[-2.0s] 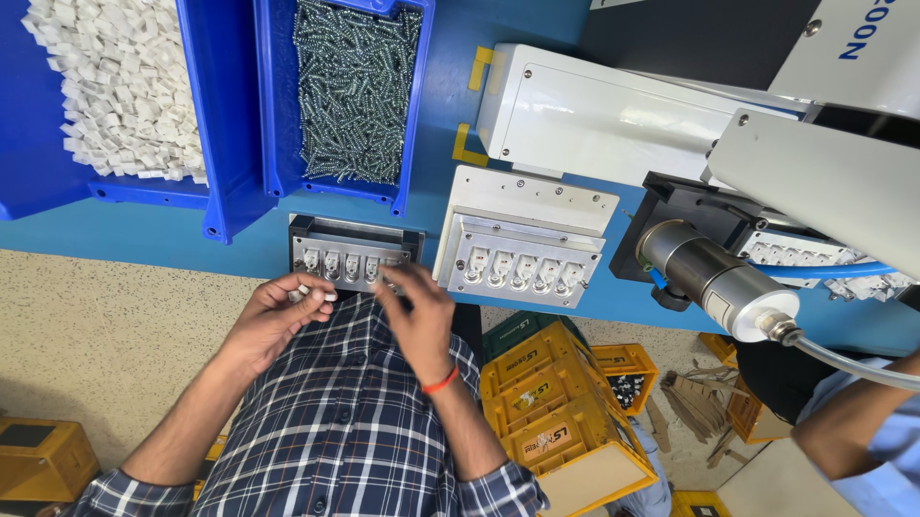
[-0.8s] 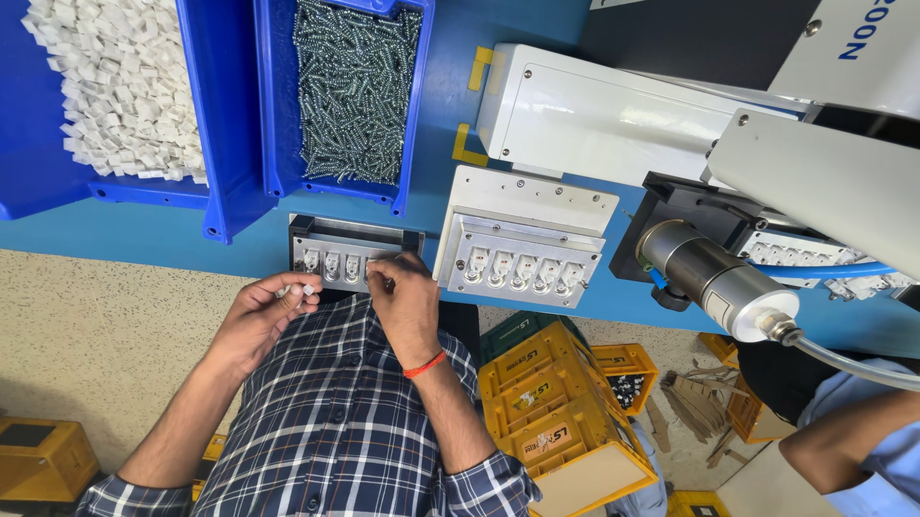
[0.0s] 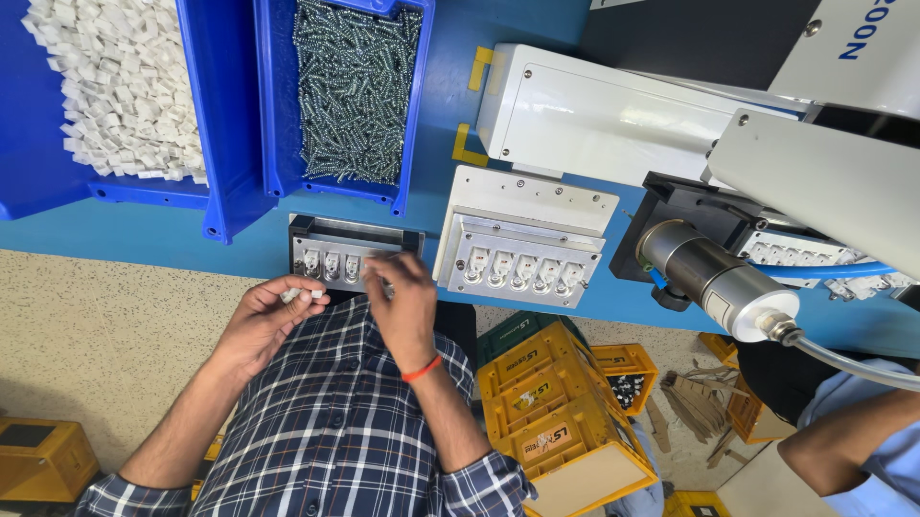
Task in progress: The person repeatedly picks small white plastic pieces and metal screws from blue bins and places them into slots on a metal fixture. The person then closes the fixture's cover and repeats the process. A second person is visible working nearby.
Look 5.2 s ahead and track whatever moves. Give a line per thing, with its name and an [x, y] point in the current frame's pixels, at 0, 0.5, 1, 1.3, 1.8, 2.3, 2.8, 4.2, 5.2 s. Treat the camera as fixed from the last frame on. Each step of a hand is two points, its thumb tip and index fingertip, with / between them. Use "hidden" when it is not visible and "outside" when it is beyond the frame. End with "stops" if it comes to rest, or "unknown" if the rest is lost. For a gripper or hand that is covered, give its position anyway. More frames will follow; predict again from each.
handful of small white plastic pieces: [299, 294] [304, 293] [272, 289] [276, 289] [292, 299] [283, 296] [266, 287] hidden hidden
left hand: [306, 296]/[317, 289] [305, 289]/[323, 281] [279, 285]/[294, 279] [281, 291]/[292, 277] [292, 296]/[309, 297] [276, 279]/[303, 280] [258, 275]/[275, 276] [90, 225]/[92, 201] [308, 275]/[301, 248]
right hand: [361, 275]/[364, 260] [337, 294]/[337, 277] [352, 271]/[352, 262] [352, 266]/[351, 260] [300, 312]/[298, 286] [337, 274]/[332, 261] [332, 268]/[330, 261] [313, 264]/[309, 256] [310, 258]/[309, 251]

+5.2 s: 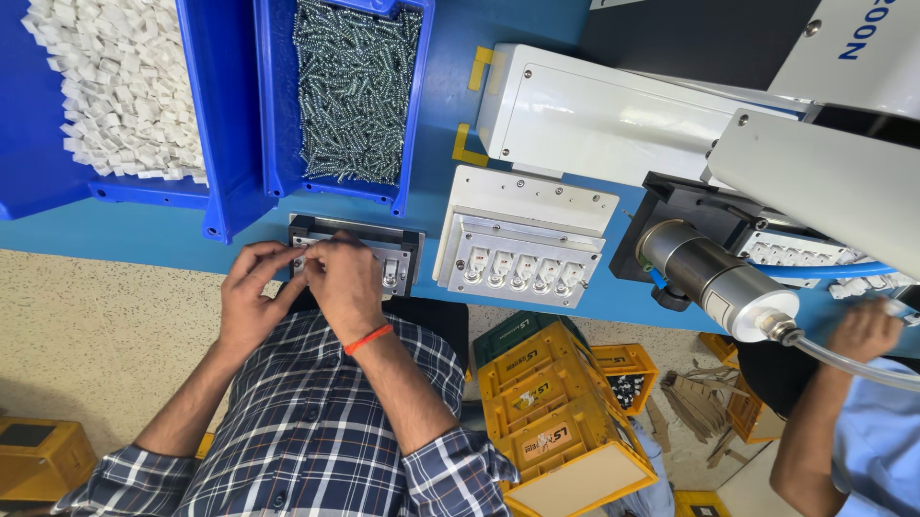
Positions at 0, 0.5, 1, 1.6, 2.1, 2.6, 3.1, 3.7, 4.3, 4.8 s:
metal five-slot fixture plate: [385, 266] [385, 266] [385, 266] [385, 266] [385, 266] [385, 266] [361, 268] [394, 327] hidden hidden
metal five-slot fixture plate: [525, 270] [525, 270] [525, 270] [525, 270] [525, 270] [525, 270] [525, 270] [525, 270] [535, 275] [528, 322]
white plastic switch part: [305, 260] [260, 274] [274, 275] [287, 276] [263, 291] [115, 254] hidden hidden hidden hidden
white plastic switch part: [350, 267] [350, 267] [350, 267] [308, 278] [284, 289] hidden hidden hidden hidden hidden
white plastic switch part: [391, 270] hidden hidden hidden [342, 306] hidden hidden hidden hidden hidden
left hand: [306, 277]/[299, 250] [272, 291]/[266, 261] [336, 278]/[341, 266] [311, 284]/[313, 269] [232, 269]/[278, 262] [88, 229]/[101, 211] outside/[8, 235] [231, 281]/[230, 281] [520, 274]/[545, 232] [484, 321]/[507, 292]
right hand: [309, 259]/[307, 252] [332, 286]/[336, 272] [375, 288]/[376, 270] [391, 283]/[383, 266] [352, 308]/[357, 285] [79, 289]/[68, 275] [324, 279]/[308, 245] [395, 316]/[394, 288] [727, 320]/[740, 312] [804, 264]/[807, 245]

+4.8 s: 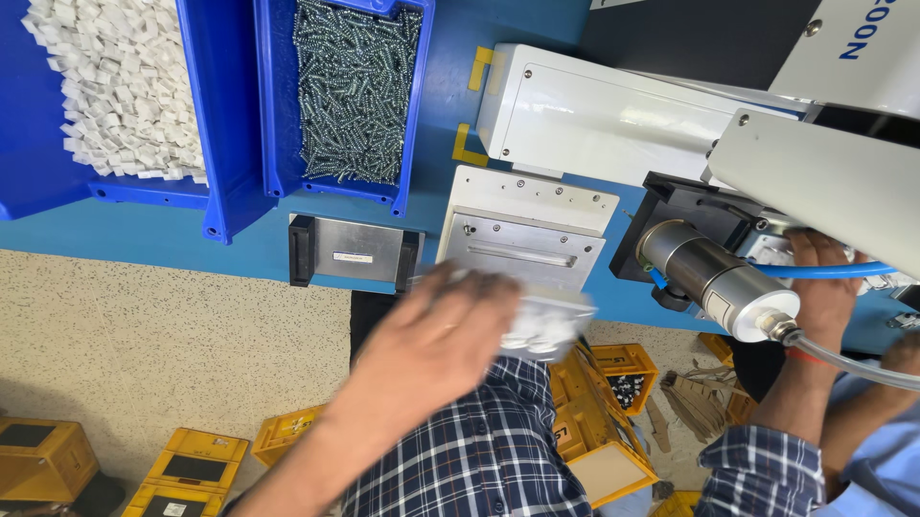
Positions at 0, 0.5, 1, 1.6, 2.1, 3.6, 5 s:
metal five-slot fixture plate: [517, 316] [355, 278] [353, 270] stops
metal five-slot fixture plate: [783, 250] [602, 334] [510, 279] [526, 271] stops
handful of metal screws: hidden hidden hidden hidden hidden [318, 193] [347, 327]
left hand: [473, 315]/[495, 286] [349, 306]/[354, 251] [348, 297]/[358, 242] [368, 310]/[353, 267] [343, 337]/[339, 320] [305, 176]/[310, 175] [353, 334]/[352, 344]
right hand: [795, 259]/[798, 240] [581, 353]/[608, 291] [501, 307]/[506, 238] [630, 262]/[657, 242] [668, 226]/[685, 218] [481, 330]/[483, 319] [360, 336]/[360, 325]

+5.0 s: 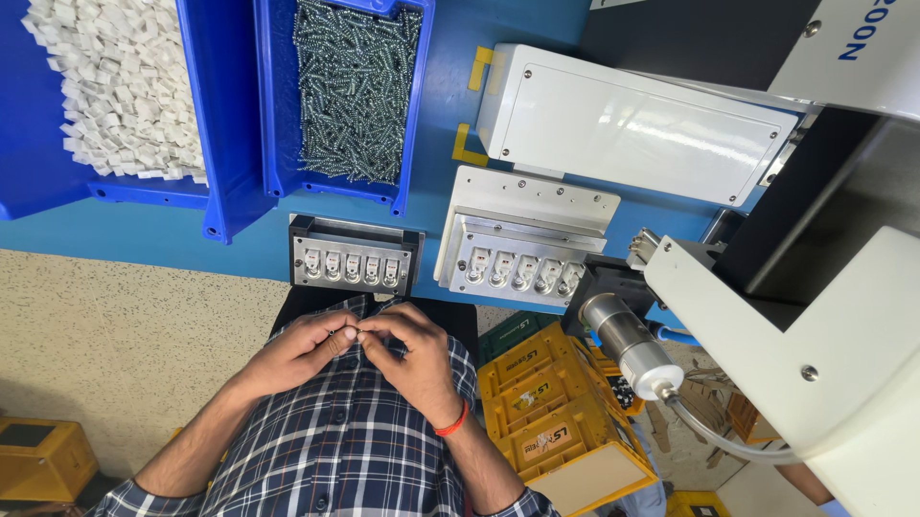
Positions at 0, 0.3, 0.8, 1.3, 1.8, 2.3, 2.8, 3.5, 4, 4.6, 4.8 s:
handful of metal screws: [349, 327] [322, 311] [301, 309] [322, 309] [332, 310] [335, 319] [307, 301] [327, 302] [292, 298] [314, 312] [310, 313]
left hand: [355, 335]/[354, 345] [324, 318]/[339, 313] [300, 308]/[313, 303] [316, 309]/[331, 299] [335, 307]/[343, 317] [335, 313]/[347, 317] [311, 301]/[326, 301] [324, 303]/[343, 302] [302, 304]/[313, 289] [319, 321]/[331, 304] [314, 325]/[328, 304]
right hand: [363, 336]/[362, 326] [394, 302]/[399, 294] [391, 280]/[393, 273] [331, 325]/[333, 310] [335, 334]/[342, 327] [348, 336]/[355, 337] [371, 278]/[376, 275] [346, 313]/[349, 303] [356, 282]/[356, 274] [323, 320]/[322, 309] [316, 336]/[314, 321]

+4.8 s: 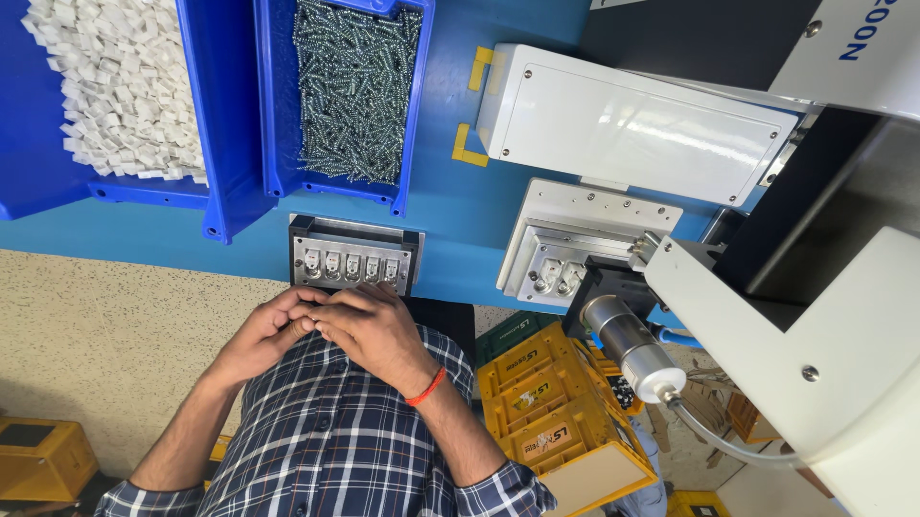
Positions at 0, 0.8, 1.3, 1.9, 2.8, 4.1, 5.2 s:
handful of metal screws: [310, 313] [282, 297] [284, 289] hidden hidden hidden hidden
handful of small white plastic pieces: hidden hidden hidden hidden hidden [271, 329] [108, 180]
left hand: [315, 325]/[328, 304] [275, 301]/[281, 281] [272, 291]/[282, 275] [199, 272]/[191, 265] [220, 155]/[211, 119] [259, 314]/[271, 320] [78, 136]/[106, 130]
right hand: [317, 336]/[314, 320] [315, 281]/[327, 274] [304, 306]/[304, 299] [318, 262]/[314, 255] [367, 330]/[390, 329] [303, 361]/[313, 332] [397, 282]/[394, 269]

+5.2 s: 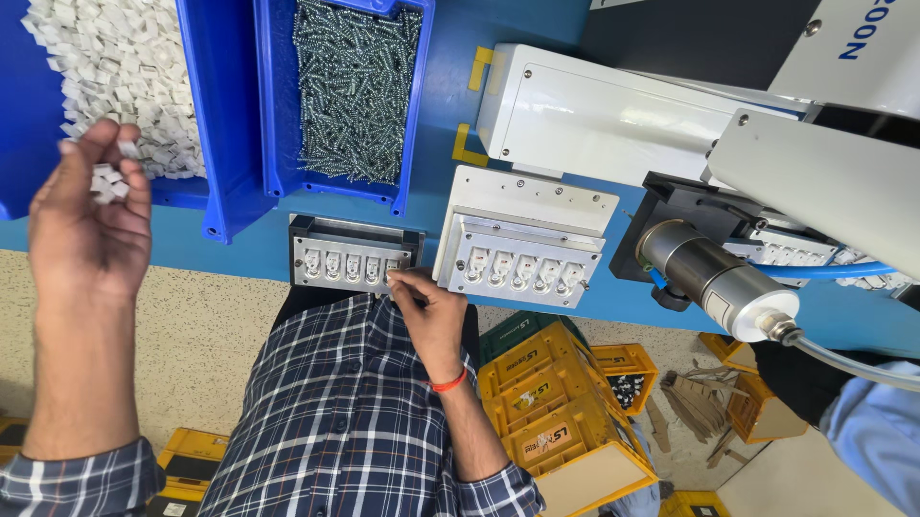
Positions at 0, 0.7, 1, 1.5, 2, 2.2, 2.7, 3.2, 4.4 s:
handful of small white plastic pieces: [108, 182] [218, 283] [311, 294] [333, 300] [301, 294] [290, 297] [291, 299] [299, 297] [266, 290]
left hand: [78, 138]/[106, 133] [213, 275]/[220, 268] [311, 297]/[324, 284] [340, 303]/[353, 291] [305, 295]/[323, 284] [290, 291]/[312, 287] [295, 302]/[306, 292] [321, 308]/[320, 300] [271, 293]/[276, 279]
right hand: [395, 285]/[393, 272] [392, 277]/[395, 268] [390, 275]/[391, 266] [350, 310]/[351, 295] [370, 279]/[369, 265] [366, 279]/[367, 271] [369, 273]/[371, 264] [327, 312]/[324, 297] [350, 274]/[349, 266]

